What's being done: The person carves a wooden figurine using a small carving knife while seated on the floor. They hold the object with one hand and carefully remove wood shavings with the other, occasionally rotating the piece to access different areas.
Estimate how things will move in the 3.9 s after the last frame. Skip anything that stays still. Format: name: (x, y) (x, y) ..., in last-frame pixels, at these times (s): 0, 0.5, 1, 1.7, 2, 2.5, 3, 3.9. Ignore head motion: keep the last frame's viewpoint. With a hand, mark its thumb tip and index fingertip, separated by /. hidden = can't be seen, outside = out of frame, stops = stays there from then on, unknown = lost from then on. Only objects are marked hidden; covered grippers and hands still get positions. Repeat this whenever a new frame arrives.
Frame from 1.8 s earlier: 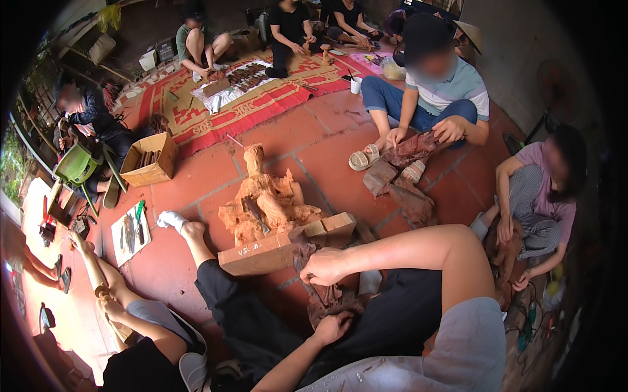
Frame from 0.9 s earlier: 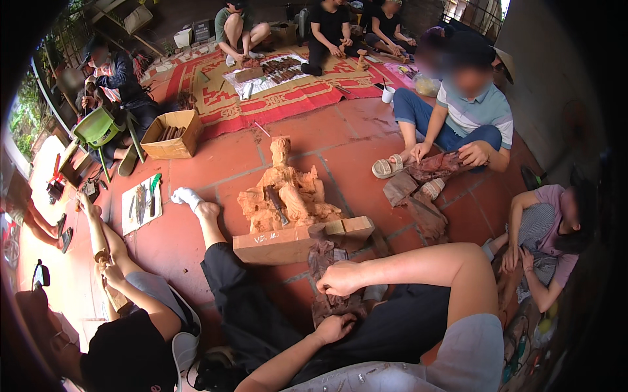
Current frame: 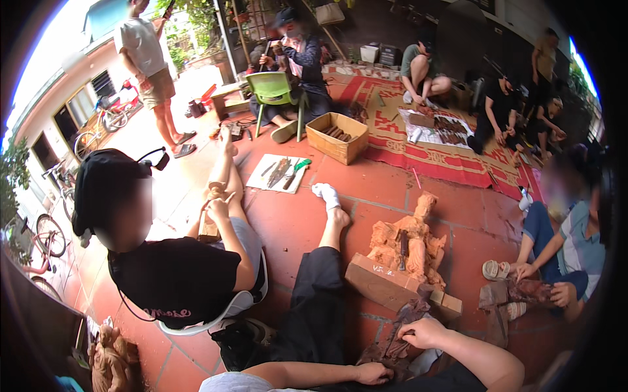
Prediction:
flat metal carving blade: hidden (425, 318) (423, 326) (425, 322) (432, 313) (413, 331) hidden hidden
right hand: (403, 339)/(400, 337) (419, 323)/(416, 321) (415, 332)/(412, 329) (417, 327)/(414, 324) (423, 319)/(419, 316) (407, 336)/(405, 334) (404, 334)/(403, 332) (417, 323)/(414, 322)

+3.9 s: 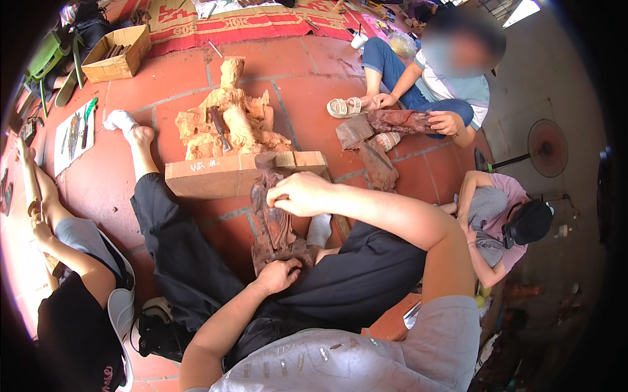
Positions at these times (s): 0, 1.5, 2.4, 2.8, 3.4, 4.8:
flat metal carving blade: hidden (294, 191) (283, 212) (284, 199) (277, 218) (285, 215)
right hand: (278, 205)/(274, 205) (286, 202)/(279, 200) (280, 220)/(275, 219) (280, 213)/(276, 212) (274, 220)/(273, 220) (282, 223)/(278, 222)

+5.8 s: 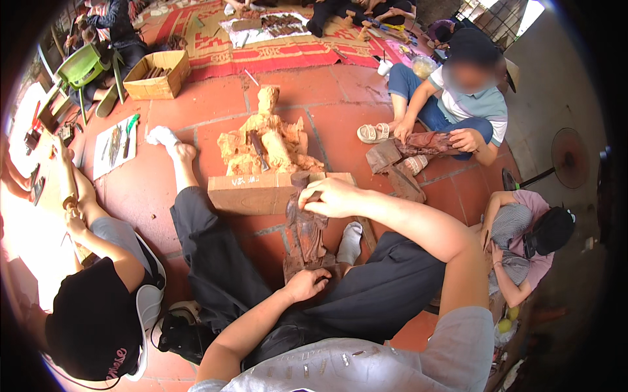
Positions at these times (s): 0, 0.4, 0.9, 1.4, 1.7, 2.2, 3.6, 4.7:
flat metal carving blade: (314, 198) (313, 184) (340, 166) (330, 159) (325, 164) (336, 189) (325, 196) (323, 198)
left hand: (325, 282)/(328, 275) (310, 261)/(308, 231) (326, 286)/(332, 275) stops
right hand: (308, 208)/(303, 206) (308, 193)/(303, 191) (328, 179)/(331, 174) (317, 179)/(320, 175) (315, 185)/(319, 181) (331, 208)/(337, 202) (324, 209)/(329, 203) (325, 208)/(330, 201)

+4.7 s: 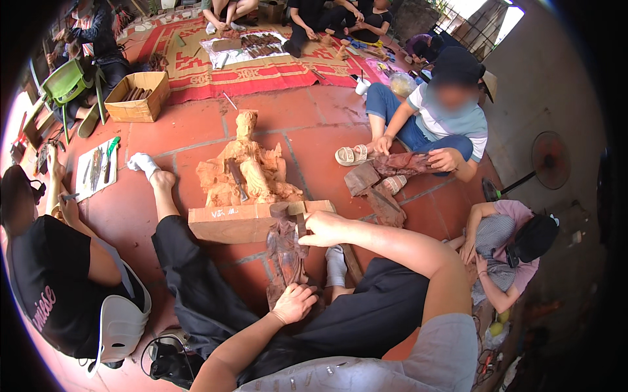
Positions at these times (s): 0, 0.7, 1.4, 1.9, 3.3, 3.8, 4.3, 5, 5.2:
flat metal carving blade: (301, 226) (307, 218) (314, 208) (305, 221) (316, 204) (306, 218) (309, 203) (304, 204) (323, 197)
right hand: (304, 237)/(309, 230) (305, 232)/(310, 227) (309, 222)/(311, 218) (305, 236)/(308, 232) (309, 218)/(312, 216) (304, 231)/(307, 225) (305, 223)/(305, 218) (304, 220)/(312, 217) (314, 213)/(319, 210)

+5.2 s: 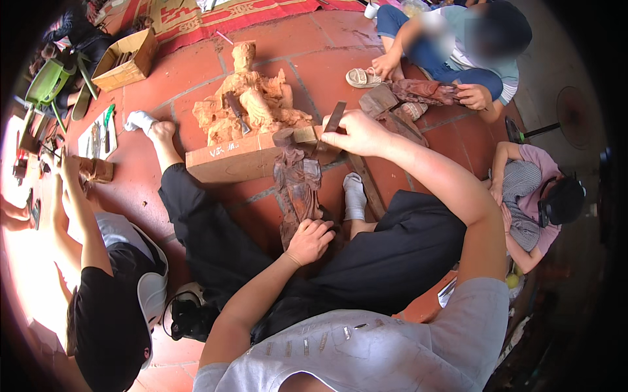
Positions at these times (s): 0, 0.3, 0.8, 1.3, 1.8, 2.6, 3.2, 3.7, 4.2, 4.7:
flat metal carving blade: (333, 122) (328, 123) (318, 142) (319, 131) (326, 116) (332, 120) (324, 136) (334, 125) (325, 145) (325, 139)
right hand: (324, 140)/(329, 137) (322, 140)/(328, 137) (316, 157)/(320, 152) (317, 152)/(322, 149) (318, 140)/(325, 135) (324, 140)/(326, 137) (320, 153)/(327, 150) (325, 148)/(326, 145) (321, 164)/(322, 161) (322, 163)/(320, 159)

